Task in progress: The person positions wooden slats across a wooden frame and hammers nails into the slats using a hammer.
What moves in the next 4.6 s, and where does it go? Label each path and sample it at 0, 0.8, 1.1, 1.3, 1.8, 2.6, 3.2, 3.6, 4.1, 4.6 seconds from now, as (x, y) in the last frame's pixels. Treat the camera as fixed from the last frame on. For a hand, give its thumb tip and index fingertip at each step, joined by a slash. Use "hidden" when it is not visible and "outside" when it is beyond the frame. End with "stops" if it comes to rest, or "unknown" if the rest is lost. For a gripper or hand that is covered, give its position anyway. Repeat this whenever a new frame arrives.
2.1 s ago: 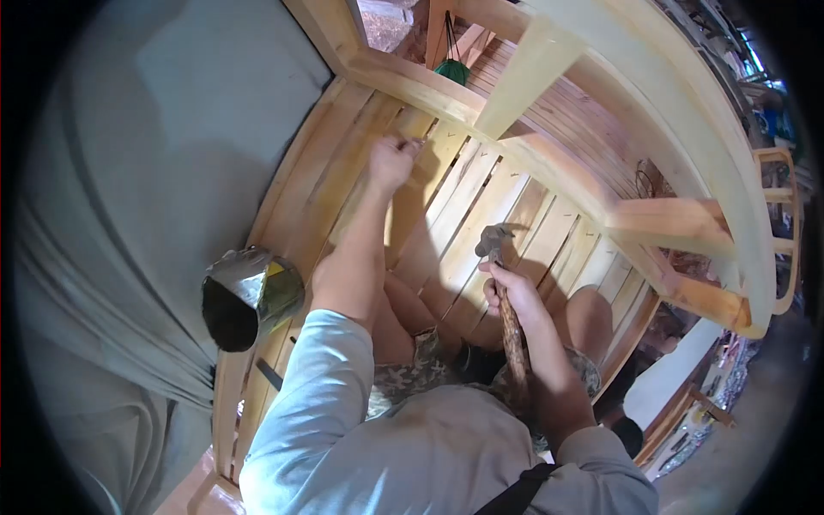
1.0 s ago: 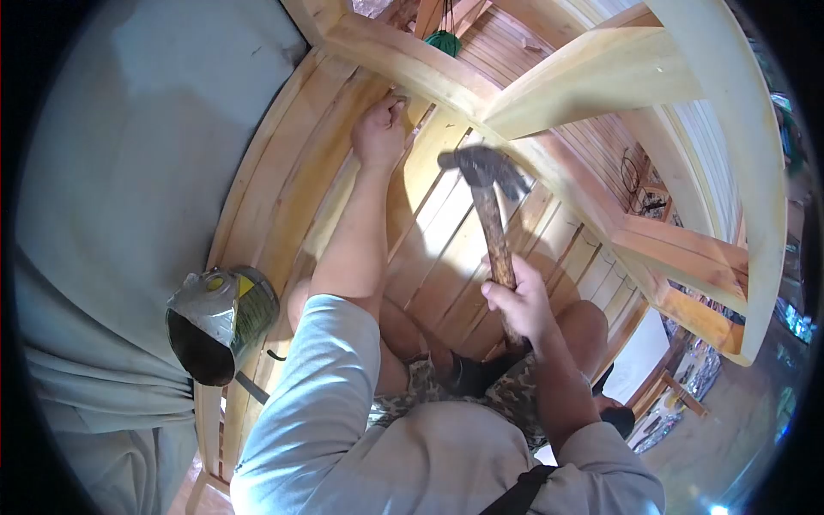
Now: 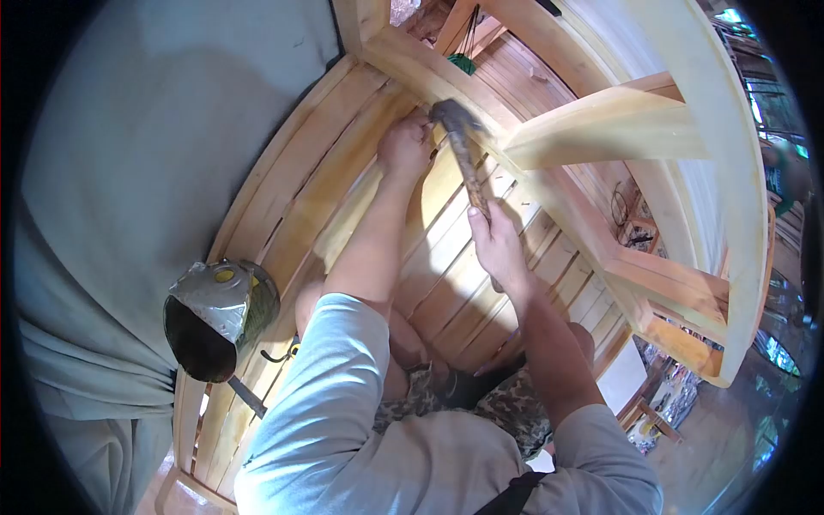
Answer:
claw hammer with wooden handle: (470, 178) (475, 189) (520, 286) (512, 304) (529, 354) (518, 298) (483, 239) (475, 203) (443, 150) (438, 147)
left hand: (425, 128)/(429, 126) (426, 126)/(426, 121) (393, 157)/(404, 148) (455, 257)/(473, 244) (503, 358)/(488, 360) (405, 163)/(398, 171) (391, 96)/(388, 93) (393, 95)/(392, 92) (397, 98)/(397, 97) (398, 99)/(397, 97)
right hand: (473, 212)/(477, 212) (477, 222)/(480, 232) (490, 309)/(496, 307) (481, 321)/(487, 315) (500, 363)/(492, 365) (492, 313)/(497, 308) (468, 281)/(472, 276) (466, 236)/(469, 243) (439, 170)/(446, 182) (436, 165)/(447, 175)

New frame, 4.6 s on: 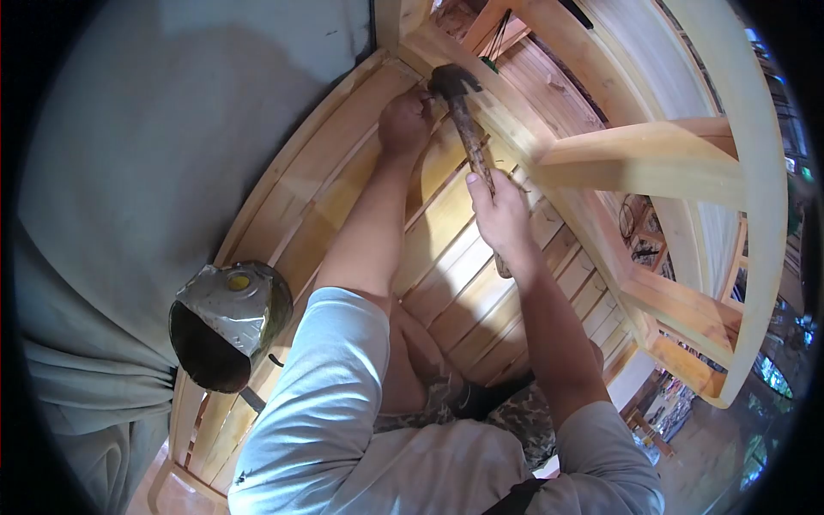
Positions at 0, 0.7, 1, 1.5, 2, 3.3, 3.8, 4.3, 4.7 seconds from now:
claw hammer with wooden handle: (475, 157) (475, 156) (531, 203) (605, 370) (610, 341) (645, 387) (592, 486) (629, 442) (597, 474)
left hand: (432, 101)/(430, 98) (420, 103)/(421, 87) (417, 98)/(417, 85) (411, 185)/(427, 165) (201, 379)/(197, 361) (320, 378)/(309, 370) (315, 368)/(295, 354) (321, 384)/(293, 370) (324, 387)/(296, 371)
right hand: (473, 177)/(482, 187) (470, 177)/(474, 184) (524, 236)/(531, 236) (599, 380)/(611, 380) (603, 354)/(609, 352) (630, 403)/(631, 400) (593, 505)/(602, 503) (620, 466)/(625, 463) (599, 498)/(606, 489)

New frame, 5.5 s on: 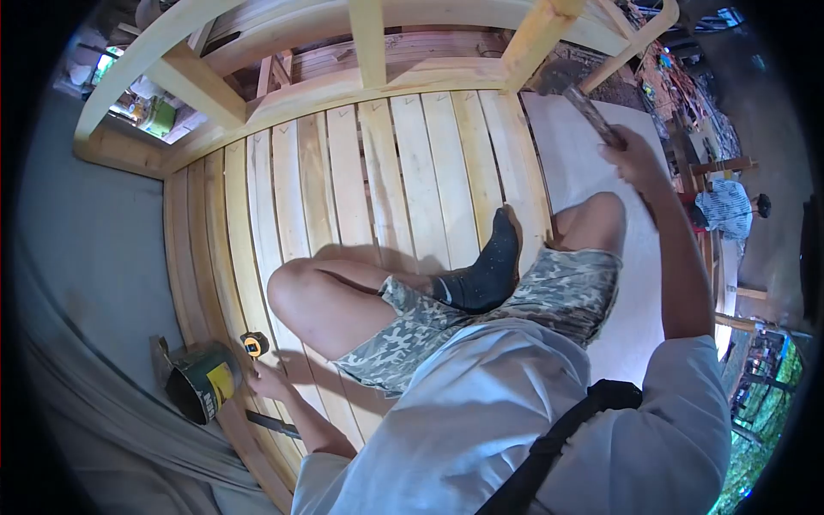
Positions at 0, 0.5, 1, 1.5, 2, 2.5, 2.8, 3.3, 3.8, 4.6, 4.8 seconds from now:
claw hammer with wooden handle: (603, 129) (507, 191) (426, 186) (383, 171) (435, 170) (422, 166) (418, 172) (423, 172) (427, 165) (461, 166) (467, 160)
left hand: (259, 361)/(253, 366) (363, 207)/(343, 194) (368, 171)/(337, 178) (359, 170)/(357, 184) (398, 167)/(374, 177) (397, 168)/(381, 180) (397, 167)/(382, 180) (396, 169)/(382, 180) (398, 172)/(382, 182) (432, 172)/(412, 183) (433, 172)/(413, 183)
right hand: (598, 147)/(603, 142) (501, 185)/(500, 194) (416, 188)/(419, 193) (375, 162)/(374, 172) (427, 166)/(426, 174) (410, 168)/(411, 177) (409, 171)/(408, 181) (414, 167)/(415, 176) (419, 165)/(419, 175) (448, 163)/(451, 170) (453, 157)/(456, 164)

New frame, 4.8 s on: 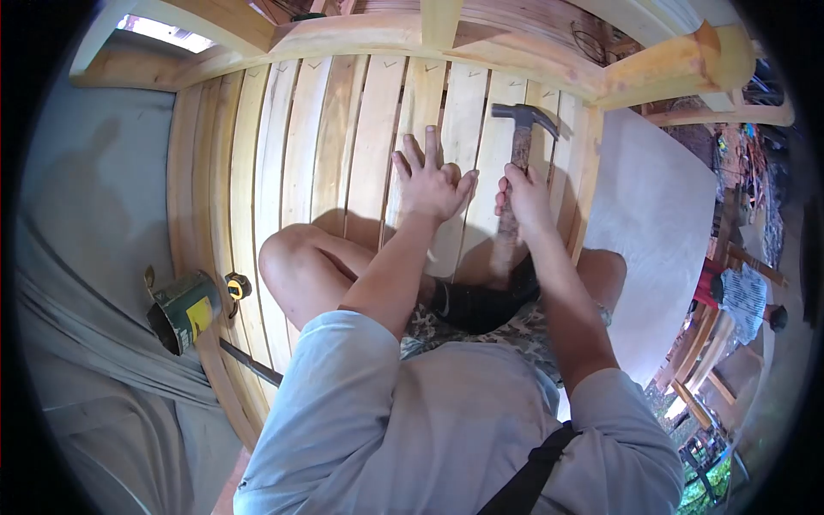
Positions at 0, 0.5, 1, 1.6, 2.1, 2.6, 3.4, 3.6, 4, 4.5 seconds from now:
claw hammer with wooden handle: (518, 176) (512, 161) (506, 156) (552, 201) (548, 194) (541, 174) (540, 208) (538, 209) (530, 207) (367, 158)
left hand: (473, 174)/(448, 171) (473, 178)/(443, 179) (470, 181)/(448, 184) (475, 175)/(446, 170) (514, 184)/(486, 180) (512, 185)/(489, 188) (461, 179)/(436, 164) (417, 181)/(398, 172) (400, 143)/(388, 147) (391, 147)/(374, 132)
right hand: (503, 167)/(504, 175) (502, 157)/(501, 168) (494, 149)/(492, 159) (545, 185)/(544, 191) (544, 183)/(540, 189) (530, 166)/(528, 176) (525, 220)/(541, 186) (525, 222)/(536, 191) (517, 221)/(523, 198) (353, 154)/(355, 153)

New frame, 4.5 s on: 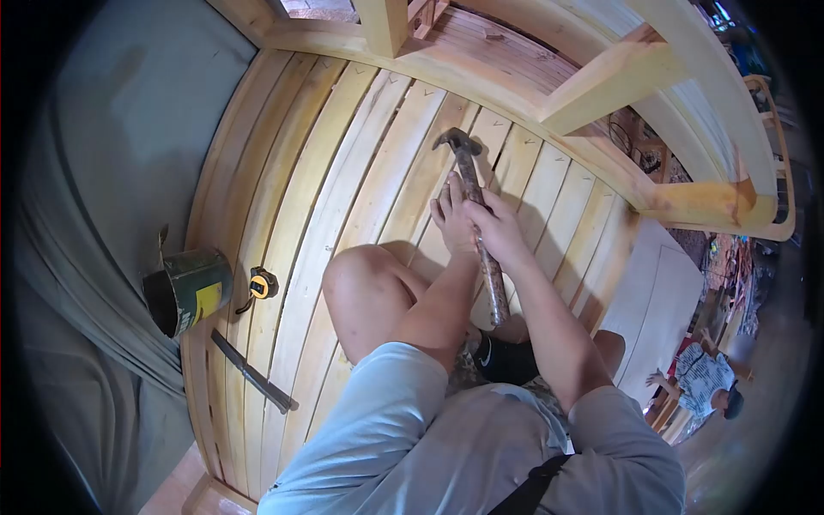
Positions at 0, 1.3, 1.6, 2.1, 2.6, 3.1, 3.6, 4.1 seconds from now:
claw hammer with wooden handle: (476, 210) (464, 205) (521, 253) (537, 211) (518, 217) (517, 216) (528, 186) (530, 180)
left hand: (480, 202)/(466, 181) (480, 204)/(466, 184) (487, 195)/(474, 191) (488, 187)/(468, 179) (487, 185)/(466, 184) (487, 185)/(467, 182) stops
right hand: (467, 201)/(463, 199) (452, 201)/(455, 210) (516, 284)/(517, 275) (524, 241)/(525, 251) (507, 229)/(502, 234) (504, 232)/(499, 238) (522, 211)/(527, 219) (522, 210)/(529, 212)

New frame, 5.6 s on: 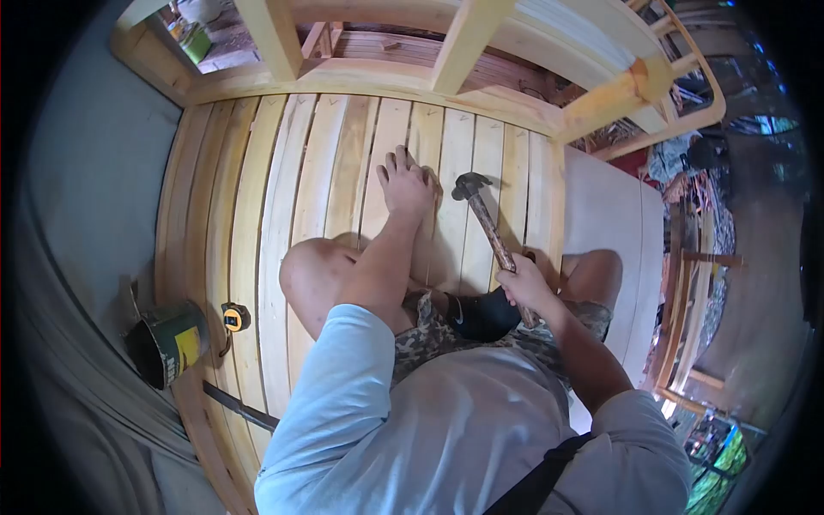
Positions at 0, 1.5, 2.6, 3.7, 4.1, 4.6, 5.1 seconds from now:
claw hammer with wooden handle: (494, 239) (435, 187) (522, 214) (513, 195) (519, 198) (517, 201) (522, 237)
left hand: (427, 174)/(414, 171) (433, 187)/(411, 165) (512, 210)/(508, 187) (508, 208)/(509, 175) (504, 205)/(507, 173) (511, 211)/(506, 172) (464, 239)/(450, 221)
right hand: (497, 273)/(504, 275) (422, 188)/(420, 188) (518, 219)/(510, 208) (509, 201)/(505, 193) (513, 200)/(508, 201) (514, 206)/(505, 204) (514, 249)/(513, 243)

